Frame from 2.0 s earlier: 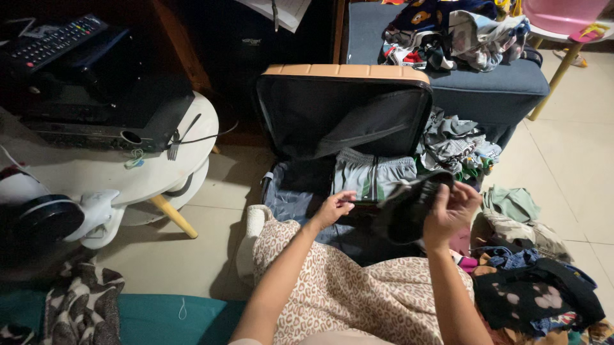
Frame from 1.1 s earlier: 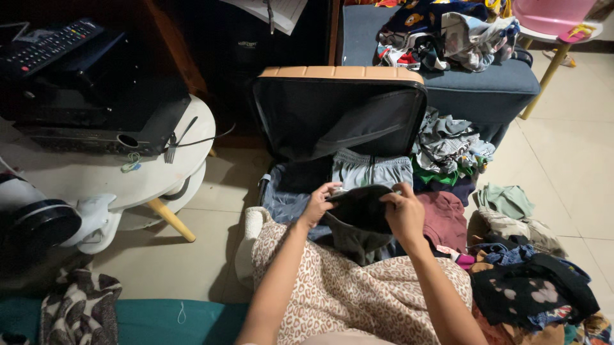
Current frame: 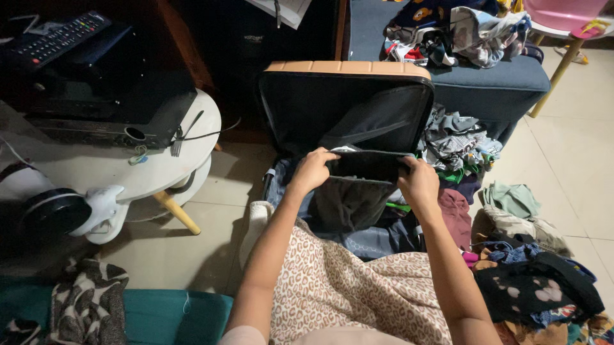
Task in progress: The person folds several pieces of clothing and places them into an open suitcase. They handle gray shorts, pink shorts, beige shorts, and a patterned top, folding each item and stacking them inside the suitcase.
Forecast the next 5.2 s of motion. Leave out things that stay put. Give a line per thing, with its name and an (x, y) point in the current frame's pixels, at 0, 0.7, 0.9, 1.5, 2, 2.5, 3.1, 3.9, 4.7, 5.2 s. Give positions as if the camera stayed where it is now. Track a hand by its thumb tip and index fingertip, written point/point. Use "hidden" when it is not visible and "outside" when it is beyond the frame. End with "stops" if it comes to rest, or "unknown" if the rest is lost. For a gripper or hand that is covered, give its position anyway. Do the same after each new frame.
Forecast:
dark gray drawstring shorts: (356, 189) (350, 185) (349, 185) (358, 177) (357, 177) (359, 186) (358, 184) (366, 191) (366, 173) (369, 187)
left hand: (321, 167)/(339, 156) (328, 171)/(328, 139) (319, 165)/(336, 145) (324, 157)/(340, 141) (322, 141)/(335, 134) (346, 165)/(362, 152) (323, 143)/(328, 143) (339, 144)/(321, 155) (332, 143)/(326, 133) (322, 153)/(328, 149)
right hand: (402, 171)/(402, 158) (365, 180)/(365, 159) (378, 185)/(376, 174) (398, 178)/(399, 161) (410, 167)/(401, 155) (392, 173)/(373, 145) (409, 190)/(401, 184) (408, 192)/(412, 182) (422, 154)/(428, 148) (417, 172)/(419, 165)

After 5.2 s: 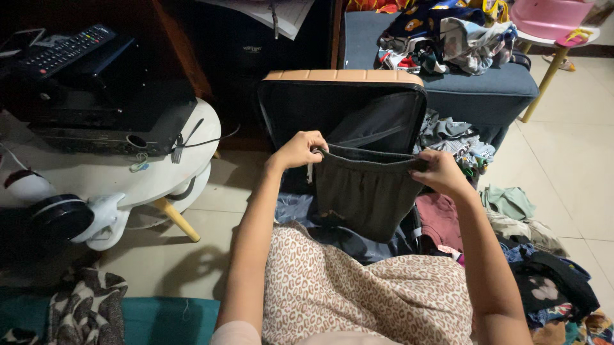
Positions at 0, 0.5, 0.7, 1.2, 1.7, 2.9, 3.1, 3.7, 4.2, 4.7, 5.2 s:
dark gray drawstring shorts: (366, 190) (364, 183) (369, 183) (366, 185) (368, 183) (371, 187) (368, 189) (377, 179) (374, 176) (371, 169) (373, 151)
left hand: (319, 157)/(325, 153) (330, 158)/(321, 149) (321, 158)/(330, 139) (322, 154)/(328, 146) (319, 145)/(325, 132) (325, 157)/(330, 136) (316, 148)/(325, 134) (323, 155)/(326, 148) (329, 155)/(330, 146) (333, 147)/(334, 134) (330, 126)/(331, 117)
right hand: (413, 174)/(414, 168) (409, 171)/(421, 162) (419, 172)/(420, 149) (421, 161)/(416, 155) (441, 163)/(427, 160) (427, 163)/(411, 164) (436, 158)/(421, 158) (430, 156)/(425, 149) (420, 156)/(423, 147) (417, 150)/(418, 139) (423, 130)/(424, 126)

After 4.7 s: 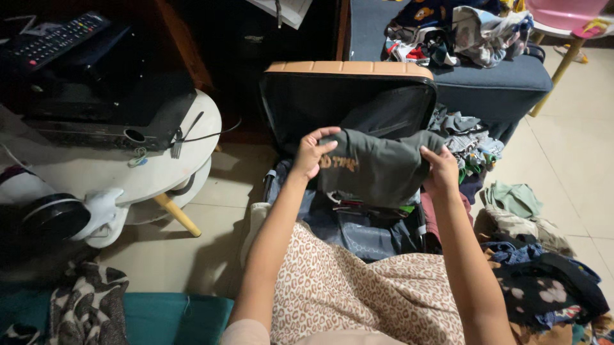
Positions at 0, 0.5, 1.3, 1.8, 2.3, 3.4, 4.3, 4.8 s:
dark gray drawstring shorts: (375, 168) (377, 149) (373, 149) (380, 155) (384, 147) (376, 174) stops
left hand: (336, 145)/(338, 131) (333, 123)/(334, 114) (330, 133)/(323, 114) (338, 139)/(329, 133) (342, 136)/(341, 134) (348, 176)/(356, 161) (345, 184)/(348, 171) (373, 174)/(371, 156)
right hand: (423, 149)/(424, 137) (429, 128)/(430, 124) (423, 138)/(430, 125) (435, 142)/(442, 138) (433, 146)/(433, 141) (401, 180)/(397, 157) (407, 185)/(409, 168) (376, 168)/(385, 153)

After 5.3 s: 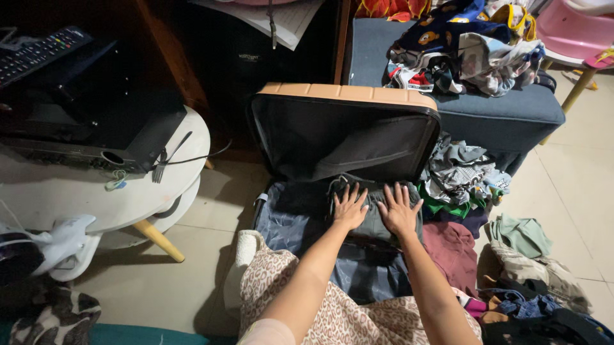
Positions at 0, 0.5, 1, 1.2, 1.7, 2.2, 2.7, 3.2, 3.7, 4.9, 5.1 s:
left hand: (368, 208)/(366, 188) (380, 226)/(380, 208) (377, 224)/(366, 194) (375, 223)/(367, 194) (373, 223)/(365, 195) (372, 219)/(361, 195) (371, 222)/(361, 194) (372, 221)/(359, 194) (373, 220)/(360, 194) (371, 217)/(355, 184) (369, 213)/(356, 184)
right hand: (378, 203)/(387, 184) (380, 204)/(392, 184) (383, 215)/(392, 196) (380, 214)/(385, 196) (369, 207)/(370, 190) (376, 200)/(392, 183) (367, 219)/(372, 202) (374, 202)/(384, 185) (377, 194)/(387, 176) (377, 202)/(392, 184) (379, 201)/(393, 182)

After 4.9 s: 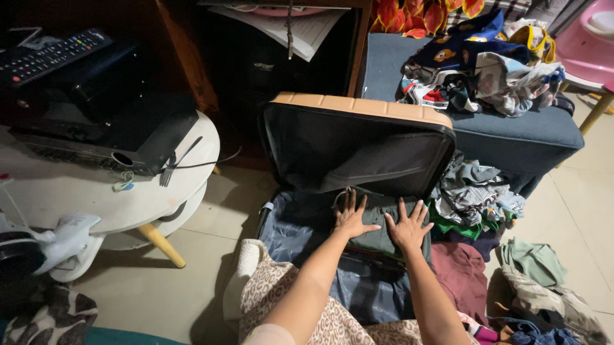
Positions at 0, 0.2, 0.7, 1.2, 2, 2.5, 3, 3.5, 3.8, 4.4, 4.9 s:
left hand: (379, 230)/(364, 196) (378, 225)/(365, 195) (363, 245)/(365, 224) (358, 259)/(362, 232) (356, 267)/(367, 245) (361, 256)/(373, 235) (356, 262)/(371, 241) (355, 261)/(372, 241) (356, 262)/(370, 244) (355, 262)/(371, 242) (355, 264)/(365, 246)
right hand: (386, 215)/(403, 198) (388, 215)/(404, 196) (366, 232)/(365, 211) (382, 215)/(387, 196) (354, 221)/(352, 203) (375, 229)/(377, 209) (389, 214)/(397, 195) (391, 208)/(401, 191) (368, 234)/(370, 214) (374, 216)/(377, 196) (355, 227)/(349, 210)

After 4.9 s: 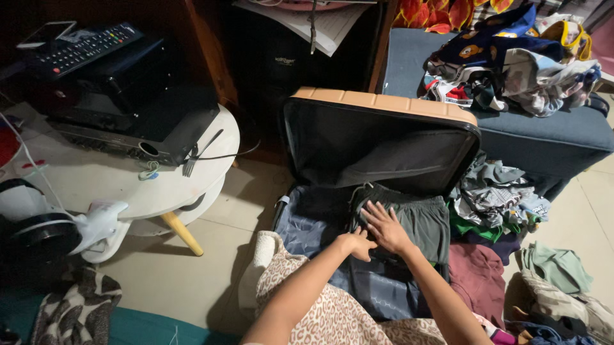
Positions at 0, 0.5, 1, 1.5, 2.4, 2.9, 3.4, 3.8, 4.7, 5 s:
left hand: (368, 262)/(379, 245) (366, 263)/(382, 244) (367, 263)/(381, 246) (367, 263)/(381, 245) (367, 262)/(380, 245) (365, 261)/(380, 244) (375, 232)/(376, 230) (386, 236)/(385, 209) (382, 242)/(381, 198) (381, 239)/(380, 197)
right hand: (370, 226)/(365, 209) (367, 219)/(366, 201) (369, 223)/(367, 205) (396, 223)/(404, 202) (379, 229)/(385, 209) (384, 220)/(392, 200) (389, 214)/(395, 195) (398, 220)/(414, 202) (397, 215)/(409, 197) (397, 214)/(408, 195)

